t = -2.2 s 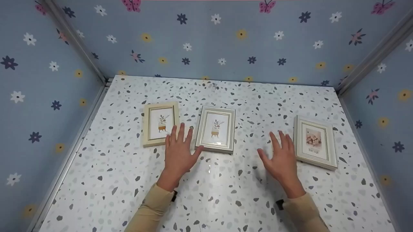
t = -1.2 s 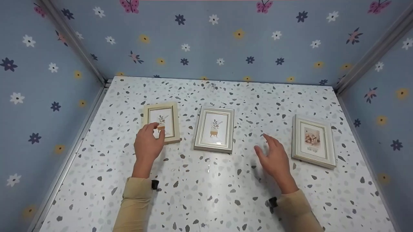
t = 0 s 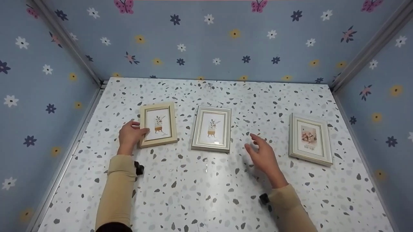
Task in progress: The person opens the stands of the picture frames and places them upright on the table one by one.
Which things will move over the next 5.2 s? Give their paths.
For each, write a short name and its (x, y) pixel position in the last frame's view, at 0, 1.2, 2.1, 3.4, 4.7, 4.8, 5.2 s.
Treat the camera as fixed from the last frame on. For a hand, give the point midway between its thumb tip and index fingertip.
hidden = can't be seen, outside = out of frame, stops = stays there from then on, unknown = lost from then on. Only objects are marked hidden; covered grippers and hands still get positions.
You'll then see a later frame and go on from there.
light wooden picture frame: (158, 124) (158, 126) (158, 124) (166, 124) (180, 139) stops
left hand: (140, 124) (139, 125) (138, 123) (150, 119) (172, 126) (173, 127) (176, 129)
right hand: (243, 136) (245, 139) (243, 140) (236, 138) (223, 138) (221, 139) (211, 141)

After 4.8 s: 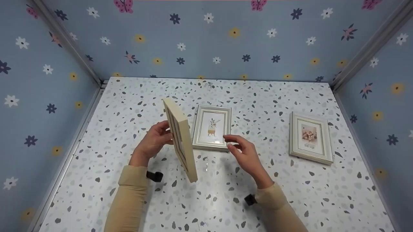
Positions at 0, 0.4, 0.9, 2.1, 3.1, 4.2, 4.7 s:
right hand: (221, 138) (211, 140) (197, 139) (184, 142) (188, 142) (197, 140) (197, 140)

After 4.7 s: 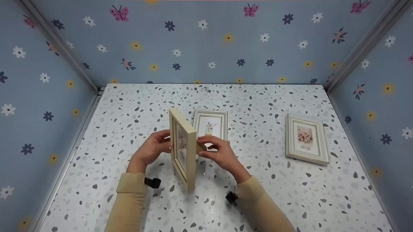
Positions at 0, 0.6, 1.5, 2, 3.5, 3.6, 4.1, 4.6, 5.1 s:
light wooden picture frame: (181, 149) (181, 150) (180, 147) (178, 143) (170, 131) (170, 130) (165, 126) (161, 126) (160, 128)
left hand: (173, 135) (172, 137) (168, 137) (163, 136) (150, 133) (149, 132) (144, 128) (139, 127) (141, 131)
right hand: (194, 145) (191, 146) (194, 143) (195, 142) (186, 120) (186, 120) (180, 116) (176, 116) (175, 120)

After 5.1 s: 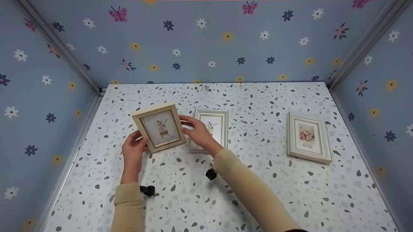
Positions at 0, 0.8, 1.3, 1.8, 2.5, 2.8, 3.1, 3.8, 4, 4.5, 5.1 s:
silver picture frame with plant print: (210, 130) (210, 130) (210, 130) (210, 130) (210, 130) (210, 130) (210, 130) (210, 130) (210, 130) (214, 125) (216, 124)
left hand: (141, 131) (137, 131) (140, 134) (152, 135) (179, 134) (191, 131) stops
right hand: (175, 120) (183, 123) (195, 125) (205, 128) (223, 125) (227, 126) (228, 127) (234, 125) (235, 124) (231, 126) (230, 127)

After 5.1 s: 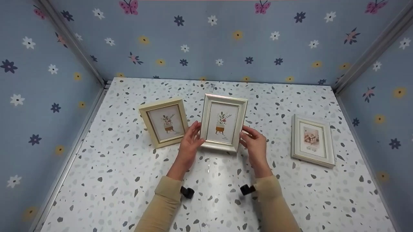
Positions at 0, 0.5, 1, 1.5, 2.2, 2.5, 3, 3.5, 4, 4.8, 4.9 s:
silver picture frame with plant print: (223, 122) (223, 125) (222, 127) (222, 131) (219, 131) (216, 131) (210, 137) (204, 143) (212, 144) stops
right hand: (236, 127) (238, 128) (237, 132) (237, 133) (236, 134) (238, 135) (239, 135) (229, 139) (216, 143) (219, 145) (220, 145)

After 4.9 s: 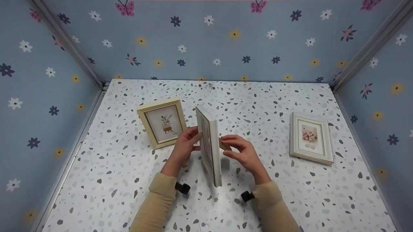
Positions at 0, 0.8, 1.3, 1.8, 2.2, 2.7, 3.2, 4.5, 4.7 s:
silver picture frame with plant print: (208, 144) (212, 145) (214, 141) (216, 134) (221, 130) (224, 120) stops
left hand: (199, 129) (197, 129) (194, 128) (193, 126) (197, 125) (201, 116) (201, 112) (197, 122) (198, 125)
right hand: (219, 144) (219, 141) (228, 136) (236, 131) (237, 125) (240, 116) (238, 114) (246, 123) (249, 126)

